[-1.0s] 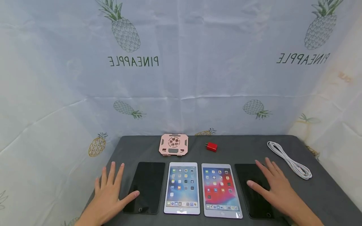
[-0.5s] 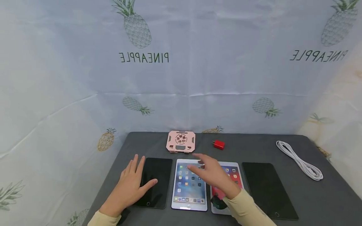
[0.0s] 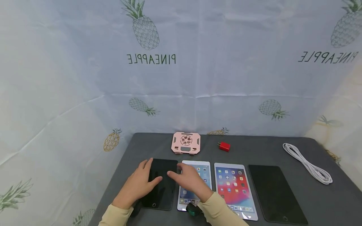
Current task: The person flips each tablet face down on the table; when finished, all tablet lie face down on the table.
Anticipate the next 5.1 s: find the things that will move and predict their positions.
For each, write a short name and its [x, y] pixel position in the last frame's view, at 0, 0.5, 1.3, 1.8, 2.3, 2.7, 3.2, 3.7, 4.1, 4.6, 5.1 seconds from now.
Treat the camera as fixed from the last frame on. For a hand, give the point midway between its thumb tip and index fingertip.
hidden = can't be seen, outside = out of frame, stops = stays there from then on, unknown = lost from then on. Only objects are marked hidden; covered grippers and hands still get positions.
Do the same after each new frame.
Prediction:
space gray tablet with black front: [160, 183] [160, 183] [160, 183] [160, 183] [160, 182] [159, 181] [158, 180] [157, 178] [157, 178] [152, 177] [150, 176]
right hand: [172, 171] [170, 173] [169, 172] [173, 169] [174, 168] [175, 165] [167, 169] [167, 168] [165, 169] [164, 166] [159, 164]

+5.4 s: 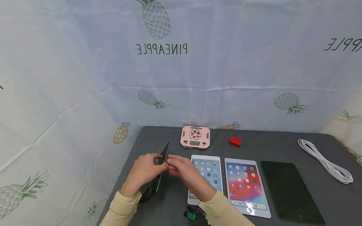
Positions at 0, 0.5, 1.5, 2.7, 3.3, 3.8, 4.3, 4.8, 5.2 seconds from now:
space gray tablet with black front: [159, 171] [157, 169] [156, 169] [168, 176] stops
left hand: [164, 163] [159, 160] [147, 157] [153, 170] [151, 175] [155, 177] [185, 171] [198, 177] [198, 176]
right hand: [167, 159] [163, 167] [164, 172] [178, 170] [176, 172] [175, 174] [198, 170] [217, 175] [219, 174]

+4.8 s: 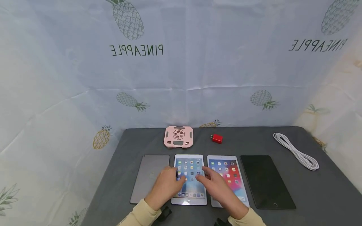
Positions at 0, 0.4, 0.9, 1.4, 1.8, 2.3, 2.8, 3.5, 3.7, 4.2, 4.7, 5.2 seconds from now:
gold tablet with blue screen: [189, 179] [189, 179] [190, 177] [188, 177] [185, 175] [181, 174] [178, 174] [173, 172] [173, 172] [181, 174] [185, 176] [186, 178]
left hand: [181, 177] [181, 176] [183, 174] [183, 172] [184, 170] [185, 170] [182, 170] [176, 168] [172, 169] [173, 168] [174, 173] [173, 180]
right hand: [199, 173] [201, 171] [206, 168] [205, 165] [197, 164] [189, 163] [183, 164] [177, 172] [176, 173] [191, 170] [199, 170] [199, 170]

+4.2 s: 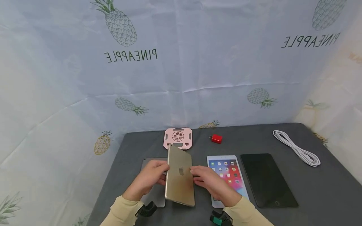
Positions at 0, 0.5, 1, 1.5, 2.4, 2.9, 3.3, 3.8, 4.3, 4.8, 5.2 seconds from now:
gold tablet with blue screen: [180, 175] [185, 177] [186, 179] stops
gold tablet with red screen: [226, 181] [226, 181] [226, 181] [226, 181] [226, 181] [226, 181] [226, 181] [226, 181] [227, 179] [222, 176] [217, 174]
left hand: [172, 170] [173, 175] [172, 182] [173, 180] [177, 181] [181, 179] [210, 176] [218, 177] [219, 175] [221, 173] [219, 168]
right hand: [190, 171] [197, 171] [198, 170] [195, 171] [191, 176] [196, 174] [229, 170] [235, 171] [240, 166] [233, 160] [229, 157]

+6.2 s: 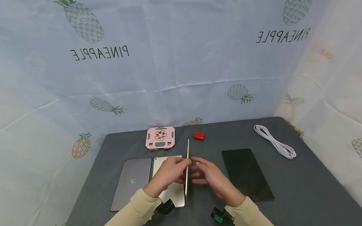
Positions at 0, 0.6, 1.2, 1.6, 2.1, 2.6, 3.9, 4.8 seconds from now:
gold tablet with red screen: [187, 172] [185, 173] [196, 174] [202, 176] [203, 177] stops
left hand: [190, 165] [182, 167] [187, 168] [190, 176] [189, 177] [186, 180] [223, 173] [242, 173]
right hand: [193, 163] [193, 170] [210, 167] [217, 167] [218, 166] [214, 167] [237, 164] [260, 165]

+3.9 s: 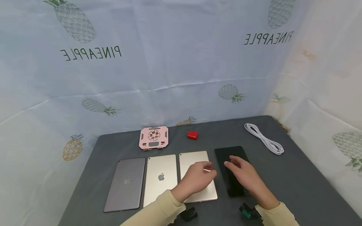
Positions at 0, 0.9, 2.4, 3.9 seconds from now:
space gray tablet with black front: [236, 170] [238, 171] [229, 165] [220, 165]
left hand: [215, 170] [233, 169] [228, 159] [213, 158]
right hand: [228, 160] [251, 161] [232, 157] [229, 160]

